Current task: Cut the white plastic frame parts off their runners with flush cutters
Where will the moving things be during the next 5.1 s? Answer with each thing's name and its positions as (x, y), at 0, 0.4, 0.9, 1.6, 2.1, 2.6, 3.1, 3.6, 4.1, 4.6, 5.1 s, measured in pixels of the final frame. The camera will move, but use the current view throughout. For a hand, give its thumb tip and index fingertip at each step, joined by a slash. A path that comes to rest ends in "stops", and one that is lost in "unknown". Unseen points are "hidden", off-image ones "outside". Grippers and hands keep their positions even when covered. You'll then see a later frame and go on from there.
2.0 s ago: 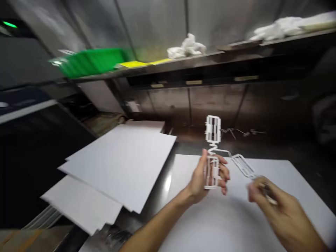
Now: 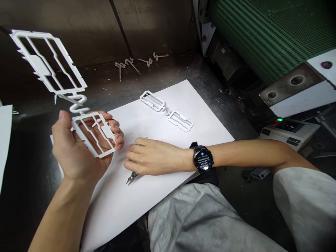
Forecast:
flush cutters with cream handles: (133, 177) (132, 174) (133, 169) (147, 136) (162, 120) (169, 115) (167, 114) (155, 132) (157, 131) (158, 124) (170, 106)
white plastic frame part: (96, 135) (92, 131) (90, 133) (86, 136) (103, 137) (132, 143) (132, 144) (117, 131) (113, 134) (116, 133) (124, 137)
white plastic frame part: (48, 62) (46, 58) (25, 57) outside (44, 60) (113, 73) (122, 77) (98, 81) (79, 74) (78, 78) (101, 67)
white S-shaped plastic runner: (77, 103) (70, 98) (67, 99) (61, 101) (92, 105) (131, 114) (133, 119) (114, 107) (107, 107) (107, 107) (122, 112)
left hand: (58, 111)/(108, 118) (48, 110)/(101, 113) unknown
right hand: (129, 162)/(137, 163) (134, 159)/(136, 161) (141, 156)/(136, 157) (134, 144)/(141, 147) (147, 126)/(153, 137) (154, 120)/(158, 134) (151, 116)/(155, 132) (143, 138)/(151, 147) (143, 139)/(150, 142) (146, 128)/(155, 139) (155, 108)/(158, 125)

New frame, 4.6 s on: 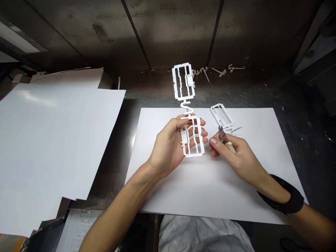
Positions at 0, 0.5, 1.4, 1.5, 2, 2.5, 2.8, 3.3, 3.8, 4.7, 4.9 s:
flush cutters with cream handles: (225, 139) (254, 128) (227, 141) (226, 142) (221, 146) (220, 151) (217, 153) (211, 154) (226, 159) (284, 143) (248, 138)
white plastic frame part: (192, 137) (203, 140) (198, 132) (198, 133) (198, 136) (197, 142) (195, 142) (193, 143) (191, 138) stops
white plastic frame part: (183, 82) (206, 77) (250, 96) (252, 99) (252, 109) (248, 120) (242, 122) (241, 125) (241, 125) (213, 113) (209, 131)
white S-shaped plastic runner: (187, 109) (198, 117) (213, 121) (213, 123) (216, 128) (217, 134) (214, 134) (214, 133) (214, 133) (194, 116) (183, 118)
left hand: (189, 118)/(199, 121) (202, 139)/(204, 130) (210, 130)/(206, 140) (210, 131)/(204, 143) (209, 140)/(207, 146) (209, 148)/(208, 153) (207, 148)/(204, 153) (200, 147)/(198, 155) (204, 134)/(204, 124) (197, 116)/(194, 114) (187, 109)/(186, 110)
right hand: (211, 139)/(213, 152) (235, 125)/(228, 142) (216, 142)/(231, 153) (216, 144)/(231, 155) (213, 149)/(217, 156) (209, 155)/(222, 169) (205, 153)/(217, 169) (201, 153)/(212, 171) (209, 160)/(233, 176) (243, 141)/(239, 155) (227, 137)/(221, 129)

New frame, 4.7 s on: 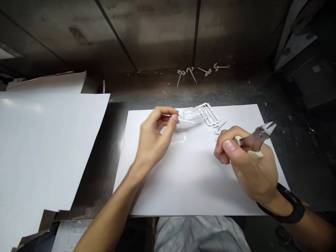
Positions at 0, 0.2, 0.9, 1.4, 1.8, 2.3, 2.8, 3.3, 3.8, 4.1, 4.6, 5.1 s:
flush cutters with cream handles: (255, 140) (227, 136) (213, 137) (222, 130) (232, 132) (220, 132) (218, 133) (225, 137) (226, 137) (222, 139) (212, 141) (208, 148)
white plastic frame part: (191, 115) (186, 133) (194, 161) (193, 142) (170, 131) (168, 131) (167, 130) (178, 138) (180, 135) (181, 135) (179, 138) (177, 142)
white S-shaped plastic runner: (176, 118) (164, 121) (176, 134) (191, 110) (171, 99) (167, 98) (164, 97) (187, 107) (182, 106) (182, 106) (197, 119) (199, 129)
left hand: (180, 117)/(177, 116) (167, 112)/(168, 113) (181, 120)/(186, 124) (197, 131)/(212, 128) (160, 107)/(190, 115) (155, 106)/(190, 115) (153, 105)/(186, 114) (185, 120)/(185, 126) (162, 109)/(192, 124) (163, 109)/(192, 124) (191, 135)/(194, 142) (191, 139)/(190, 154)
right hand: (221, 140)/(218, 154) (208, 137)/(203, 129) (198, 143)/(203, 154) (204, 136)/(203, 137) (213, 133)/(209, 152) (207, 138)/(211, 150) (206, 138)/(208, 156) (205, 137)/(210, 150) (207, 138)/(212, 151) (205, 139)/(210, 151) (201, 144)/(207, 152) (200, 150)/(204, 157)

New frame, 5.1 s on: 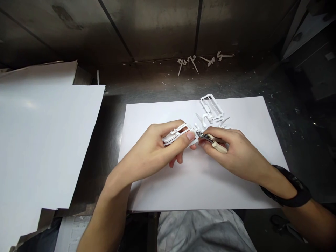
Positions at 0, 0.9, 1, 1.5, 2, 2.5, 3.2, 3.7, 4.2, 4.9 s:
flush cutters with cream handles: (212, 141) (211, 144) (211, 145) (209, 145) (208, 144) (242, 111) (238, 115) (270, 106) (204, 127) (235, 109)
white S-shaped plastic runner: (205, 121) (206, 126) (206, 126) (206, 127) (206, 122) (206, 122) (206, 122) (206, 122) (192, 120) (192, 70)
pair of white plastic frames on a runner: (220, 122) (220, 122) (220, 122) (220, 122) (220, 122) (220, 122) (220, 124) (205, 121) (144, 100) (165, 82)
left hand: (196, 132)/(194, 148) (194, 141)/(197, 153) (194, 142)/(196, 155) (193, 147)/(196, 154) (195, 140)/(195, 154) (190, 144)/(187, 128) (194, 130)/(198, 117) (225, 149)/(222, 135) (145, 97)/(161, 108) (151, 101)/(195, 107)
right hand: (204, 144)/(208, 151) (199, 147)/(204, 157) (199, 148)/(204, 158) (199, 147)/(203, 156) (197, 145)/(214, 157) (229, 113)/(233, 112) (228, 117)/(225, 117) (241, 108)/(231, 108) (197, 133)/(191, 128) (218, 117)/(222, 132)

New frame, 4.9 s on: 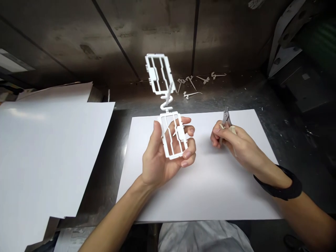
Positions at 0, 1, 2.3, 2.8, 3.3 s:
flush cutters with cream handles: (227, 122) (220, 129) (211, 137) (242, 118) (238, 118)
pair of white plastic frames on a runner: (167, 104) (179, 111) (185, 119) (184, 113) (186, 119)
left hand: (156, 118)/(191, 124) (168, 125)/(199, 134) (171, 128)/(199, 142) (190, 131)/(188, 136) (179, 119)/(196, 137)
right hand: (213, 130)/(217, 143) (208, 133)/(210, 147) (200, 134)/(199, 146) (229, 115)/(219, 130) (224, 122)/(217, 130)

